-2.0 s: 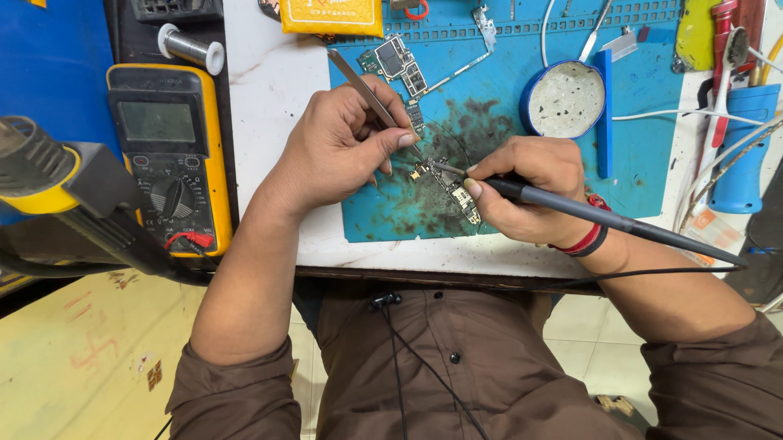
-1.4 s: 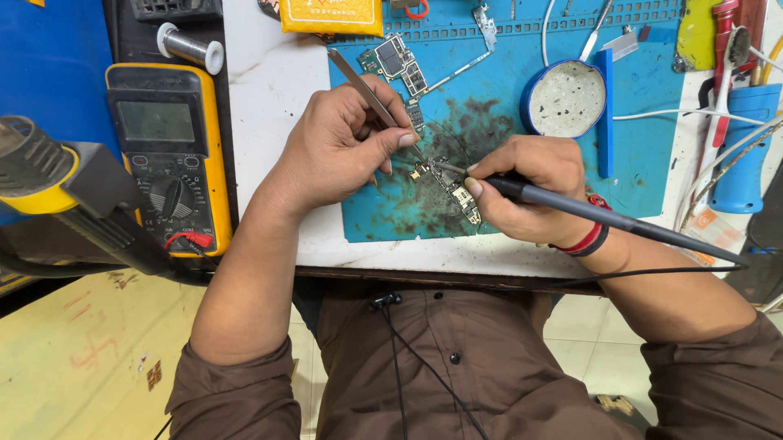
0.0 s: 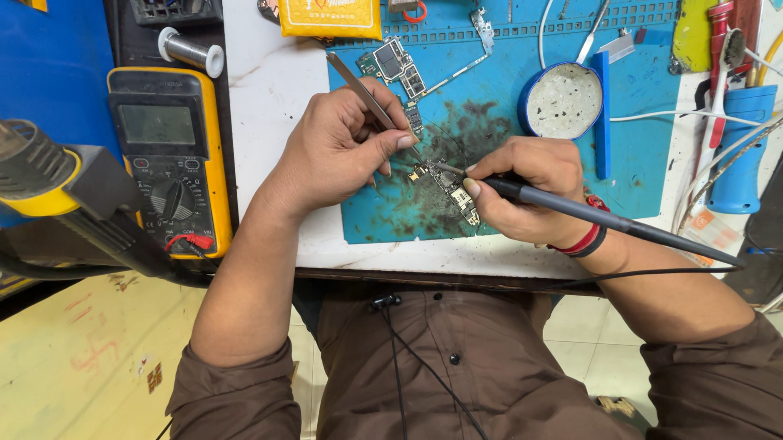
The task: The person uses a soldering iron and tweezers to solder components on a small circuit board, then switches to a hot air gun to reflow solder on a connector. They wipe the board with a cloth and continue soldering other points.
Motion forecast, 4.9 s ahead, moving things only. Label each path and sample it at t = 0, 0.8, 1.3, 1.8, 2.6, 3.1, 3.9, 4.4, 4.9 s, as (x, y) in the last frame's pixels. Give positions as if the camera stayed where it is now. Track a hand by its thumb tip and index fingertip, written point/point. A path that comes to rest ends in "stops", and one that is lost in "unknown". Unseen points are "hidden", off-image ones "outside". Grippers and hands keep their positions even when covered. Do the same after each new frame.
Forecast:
soldering iron: (580, 210) (579, 212) (579, 210) (577, 210) (579, 213) (579, 213) (578, 214) (581, 211) (526, 203)
right hand: (473, 185)/(479, 176) (471, 185)/(477, 176) (469, 185)/(475, 177) (469, 184)/(475, 175) (470, 186)/(478, 179) (471, 184)/(477, 178) (470, 186)/(476, 178) (473, 182)/(478, 174) (471, 168)/(467, 134)

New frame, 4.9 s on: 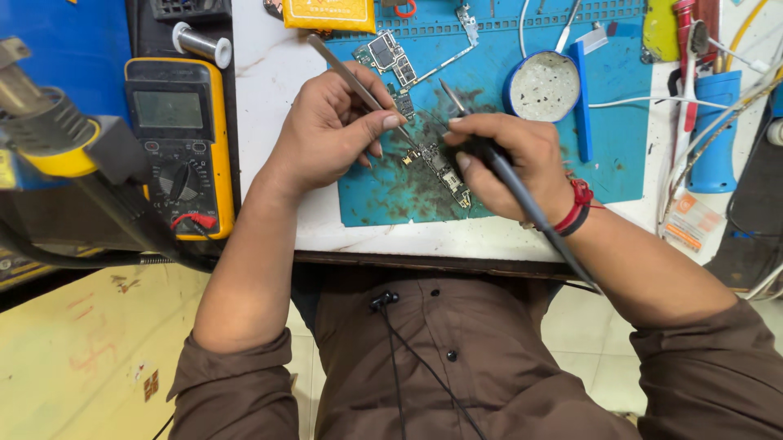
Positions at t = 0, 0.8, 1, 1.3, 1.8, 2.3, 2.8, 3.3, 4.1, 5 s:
soldering iron: (514, 186) (483, 219) (490, 193) (471, 206) (463, 187) (543, 201) (547, 209) (553, 206) (552, 206) (502, 187)
metal tweezers: (363, 93) (297, 151) (286, 152) (286, 154) (296, 159) (355, 151) (366, 159) (369, 159) (371, 157) (366, 171)
small narrow circuit board: (442, 171) (429, 156) (435, 167) (424, 177) (416, 170) (421, 162) stops
left hand: (396, 120)/(387, 108) (329, 139)/(311, 135) (313, 139)/(298, 135) (312, 142)/(296, 138) (328, 148)/(308, 143) (393, 149)/(382, 140) (402, 152)/(391, 151) (408, 153)/(400, 150) (407, 153)/(399, 151) (404, 162)/(390, 156)
right hand: (461, 156)/(455, 122) (446, 172)/(447, 154) (464, 171)/(437, 150) (446, 192)/(421, 173) (436, 171)/(425, 139) (481, 169)/(489, 152) (471, 182)/(480, 174) (478, 175)/(490, 171) (474, 175)/(484, 171) (460, 182)/(475, 137)

